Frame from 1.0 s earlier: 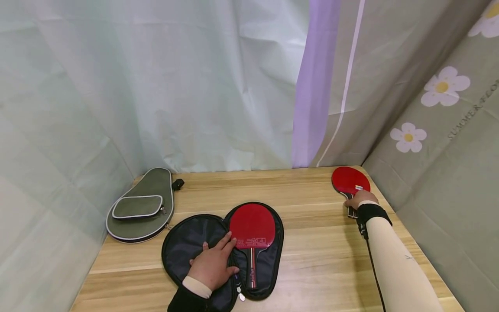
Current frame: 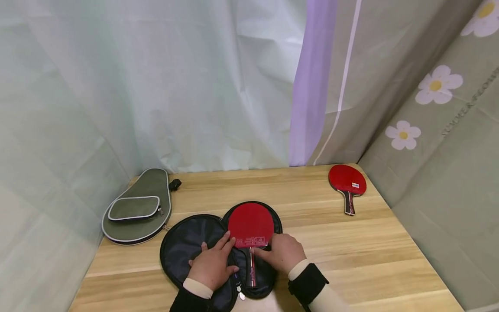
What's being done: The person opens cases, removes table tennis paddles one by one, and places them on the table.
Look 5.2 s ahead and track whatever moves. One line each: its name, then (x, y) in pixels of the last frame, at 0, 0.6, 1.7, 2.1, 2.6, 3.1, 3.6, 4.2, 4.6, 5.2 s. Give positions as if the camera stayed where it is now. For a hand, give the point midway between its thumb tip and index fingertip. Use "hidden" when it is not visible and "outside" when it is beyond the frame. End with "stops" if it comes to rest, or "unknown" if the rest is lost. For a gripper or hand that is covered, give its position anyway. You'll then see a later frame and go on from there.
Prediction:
red table tennis paddle: (251, 232) (251, 232) (252, 232) (255, 231) (258, 230) (273, 225) (296, 209) (304, 196) (305, 190) (308, 186)
right hand: (254, 252) (246, 268) (251, 264) (261, 262) (267, 259) (281, 257) (299, 240) (306, 224) (308, 215) (310, 210)

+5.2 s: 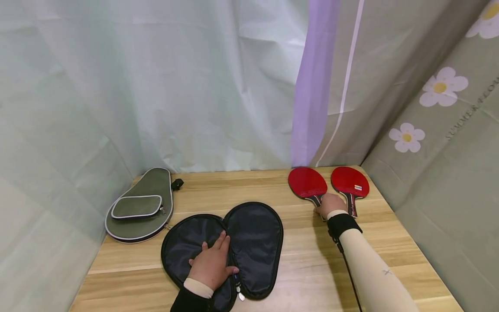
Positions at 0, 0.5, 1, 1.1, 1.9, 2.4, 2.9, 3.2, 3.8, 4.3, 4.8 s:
purple paddle case with black lining: (225, 253) (225, 253) (225, 253) (225, 253) (225, 253) (226, 254) (228, 252) (231, 251) (245, 250) (253, 243) (252, 245)
left hand: (226, 255) (225, 255) (225, 254) (225, 254) (218, 251) (183, 248) (175, 237) (186, 226) (222, 221) (238, 236) (241, 256)
right hand: (312, 211) (314, 211) (314, 212) (314, 212) (276, 221) (255, 247) (252, 254) (252, 253) (260, 248) (266, 242) (265, 244)

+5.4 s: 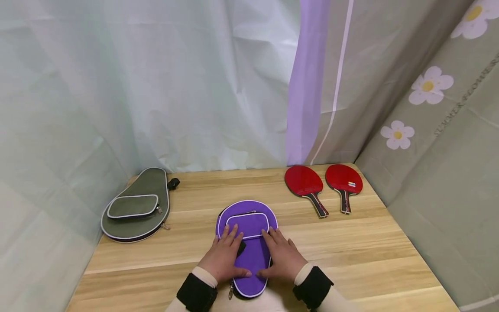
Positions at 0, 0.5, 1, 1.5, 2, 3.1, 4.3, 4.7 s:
purple paddle case with black lining: (249, 243) (248, 242) (249, 239) (253, 229) (257, 213) (261, 192) (266, 190) (266, 191)
right hand: (252, 253) (249, 257) (242, 275) (248, 263) (252, 242) (255, 216) (259, 215) (259, 215)

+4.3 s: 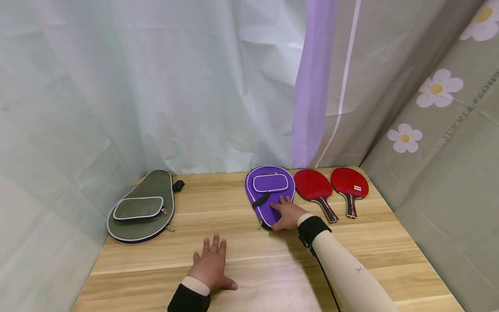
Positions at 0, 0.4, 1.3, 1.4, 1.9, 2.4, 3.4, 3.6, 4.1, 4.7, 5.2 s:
olive green paddle case: (143, 207) (143, 207) (143, 207) (143, 207) (143, 207) (145, 211) (158, 220) (166, 228) (182, 233) (189, 239) (200, 244)
right hand: (263, 218) (263, 218) (251, 234) (246, 243) (239, 265) (238, 265) (236, 263) (236, 261) (236, 260) (228, 244) (227, 242)

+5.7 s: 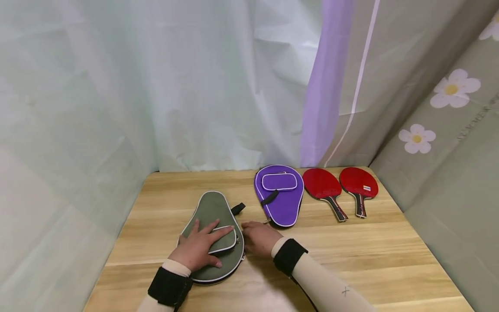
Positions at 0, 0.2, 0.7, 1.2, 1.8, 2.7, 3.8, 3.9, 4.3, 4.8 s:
olive green paddle case: (212, 239) (214, 239) (216, 239) (215, 239) (215, 238) (221, 239) (226, 236) (226, 236) stops
right hand: (232, 242) (235, 242) (239, 244) (243, 259) (246, 257) (251, 262) (250, 267) (251, 269) (255, 270) (256, 272)

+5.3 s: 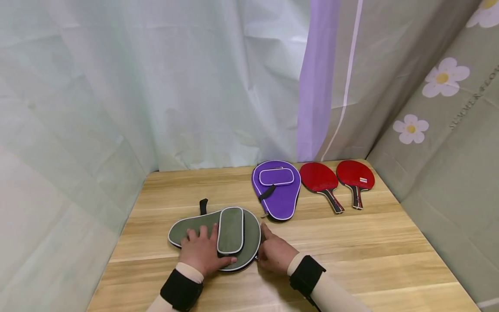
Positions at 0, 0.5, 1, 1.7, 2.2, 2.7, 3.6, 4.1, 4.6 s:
olive green paddle case: (220, 236) (218, 238) (220, 238) (222, 239) (223, 240) (227, 243) (230, 249) (233, 251) (233, 252)
left hand: (216, 244) (216, 243) (214, 235) (225, 233) (225, 231) (228, 228) (239, 233) (240, 230) (240, 228)

